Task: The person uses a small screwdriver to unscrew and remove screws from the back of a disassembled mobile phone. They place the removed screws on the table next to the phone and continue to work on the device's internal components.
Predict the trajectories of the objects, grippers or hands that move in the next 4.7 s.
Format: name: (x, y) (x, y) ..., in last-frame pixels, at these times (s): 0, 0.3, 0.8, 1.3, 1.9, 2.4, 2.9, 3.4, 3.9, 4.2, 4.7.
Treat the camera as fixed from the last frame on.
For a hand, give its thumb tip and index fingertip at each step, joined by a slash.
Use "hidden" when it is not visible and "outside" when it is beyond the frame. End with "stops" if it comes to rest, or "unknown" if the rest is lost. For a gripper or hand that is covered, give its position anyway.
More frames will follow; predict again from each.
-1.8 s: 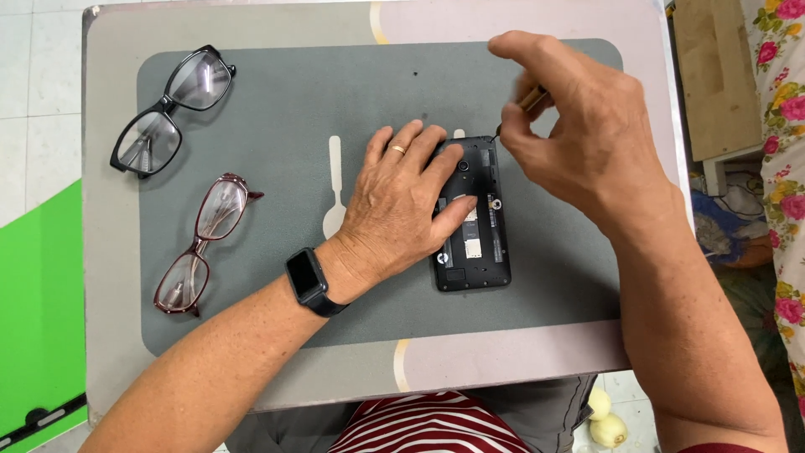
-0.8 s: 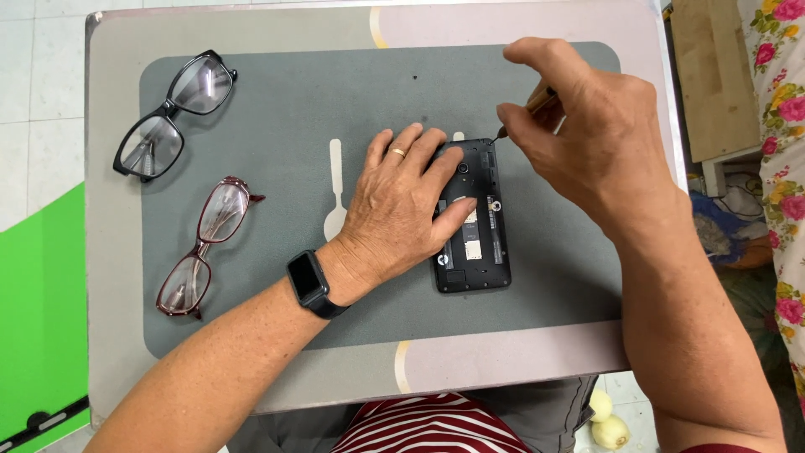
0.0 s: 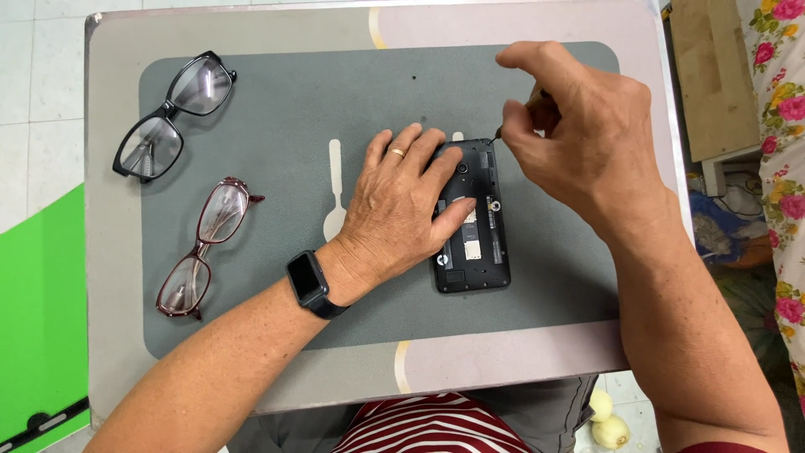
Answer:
small brass-colored screwdriver: (531, 107) (533, 106) (535, 106) (532, 109) (534, 108) (537, 108) (558, 85) (541, 52) (527, 57) stops
tiny black screw: (414, 77) (414, 77) (414, 77) (414, 77) (414, 77) (414, 77) (414, 77) (414, 77) (415, 61) (415, 53) hidden
tiny black screw: (489, 143) (489, 144) (489, 143) (489, 143) (490, 143) (490, 143) (489, 115) (474, 67) (469, 65) stops
left hand: (472, 203)/(456, 154) (471, 203)/(456, 155) (470, 203)/(456, 155) (471, 203)/(457, 154) (471, 203)/(456, 155) (471, 203)/(456, 155) (470, 201)/(455, 155) (429, 126)/(422, 93) (410, 58)/(414, 61) (409, 40)/(414, 53) (457, 66)/(464, 58)
right hand: (523, 108)/(506, 60) (517, 103)/(509, 61) (507, 93)/(513, 65) (526, 112)/(504, 58) (511, 106)/(514, 63) (533, 112)/(518, 53) (559, 80)/(565, 14) (544, 44)/(563, 4) (536, 46)/(555, 7) (537, 48)/(550, 10) (535, 44)/(547, 11)

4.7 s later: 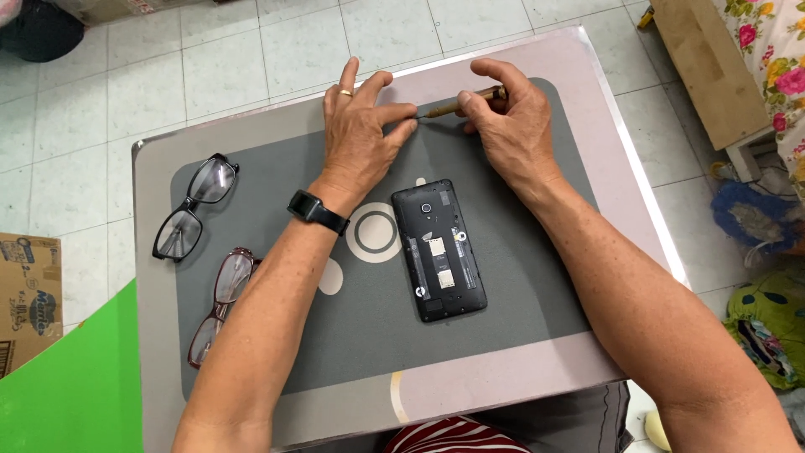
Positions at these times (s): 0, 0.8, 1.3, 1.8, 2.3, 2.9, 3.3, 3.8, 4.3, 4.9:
small brass-colored screwdriver: (463, 103) (521, 116) (525, 112) (493, 95) (469, 96) (477, 93) (508, 92) (507, 119) (463, 155) (455, 164)
tiny black screw: (416, 117) (497, 155) (499, 158) (442, 122) (423, 111) (426, 106) (422, 108) stops
left hand: (412, 122)/(417, 115) (396, 106)/(406, 105) (403, 111)/(411, 118) (442, 143)/(430, 131) (400, 131)/(398, 98) (420, 111)/(423, 117) (412, 106)/(411, 127) (388, 166)/(394, 156) (389, 202)/(390, 199) (386, 205)/(386, 193)
right hand: (464, 95)/(470, 67) (515, 89)/(498, 81) (523, 113)/(512, 62) (489, 81)/(503, 40) (474, 82)/(480, 58) (476, 81)/(481, 60) (519, 74)/(508, 49) (496, 112)/(489, 65) (455, 146)/(438, 115) (446, 158)/(426, 132)

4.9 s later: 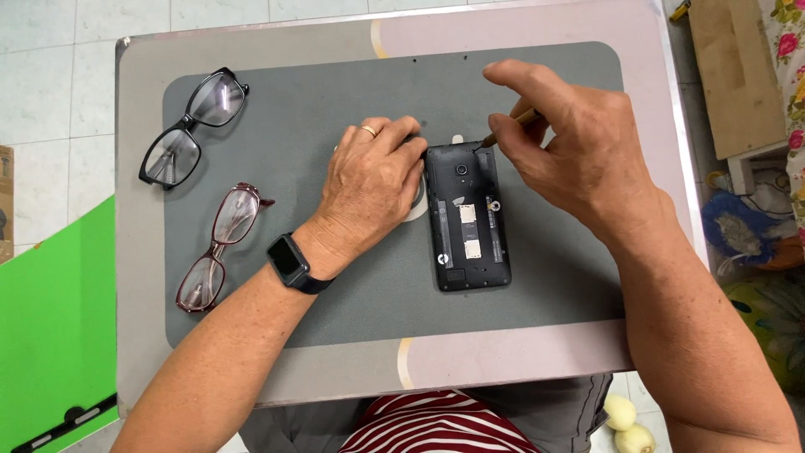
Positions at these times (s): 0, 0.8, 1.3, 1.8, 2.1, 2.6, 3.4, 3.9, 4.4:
small brass-colored screwdriver: (516, 123) (489, 118) (488, 122) (493, 117) (486, 124) (498, 122) stops
right hand: (503, 115)/(493, 78) (499, 120)/(442, 76) (486, 103)/(455, 76) (490, 101)/(466, 64) (481, 101)/(456, 73) (473, 101)/(480, 71) (480, 111)/(467, 75) (491, 108)/(469, 80) (482, 105)/(470, 76)

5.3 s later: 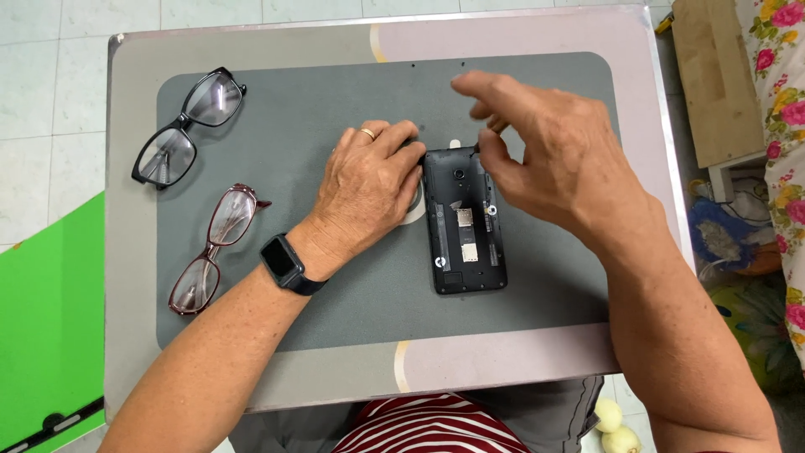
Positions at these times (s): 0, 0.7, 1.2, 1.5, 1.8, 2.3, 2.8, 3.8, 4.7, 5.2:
right hand: (494, 133)/(461, 87) (491, 127)/(458, 92) (478, 124)/(461, 99) (484, 125)/(450, 101) (494, 143)/(439, 108) (477, 121)/(455, 100) (480, 121)/(471, 87) (490, 125)/(464, 96) (491, 117)/(473, 89) (483, 115)/(476, 102)

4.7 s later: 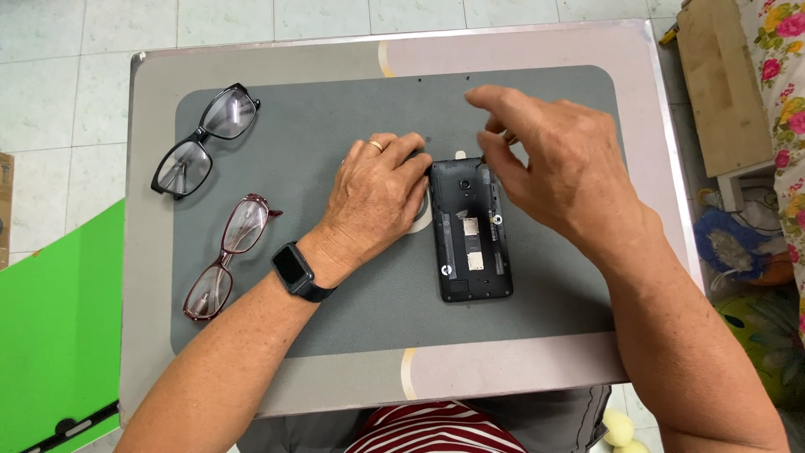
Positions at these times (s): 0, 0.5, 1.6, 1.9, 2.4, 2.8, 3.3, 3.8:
right hand: (495, 129)/(477, 103) (487, 127)/(481, 115) (499, 136)/(473, 109) (501, 137)/(476, 108) (506, 139)/(482, 97) (505, 144)/(473, 104) (501, 137)/(468, 111) (500, 140)/(469, 112)

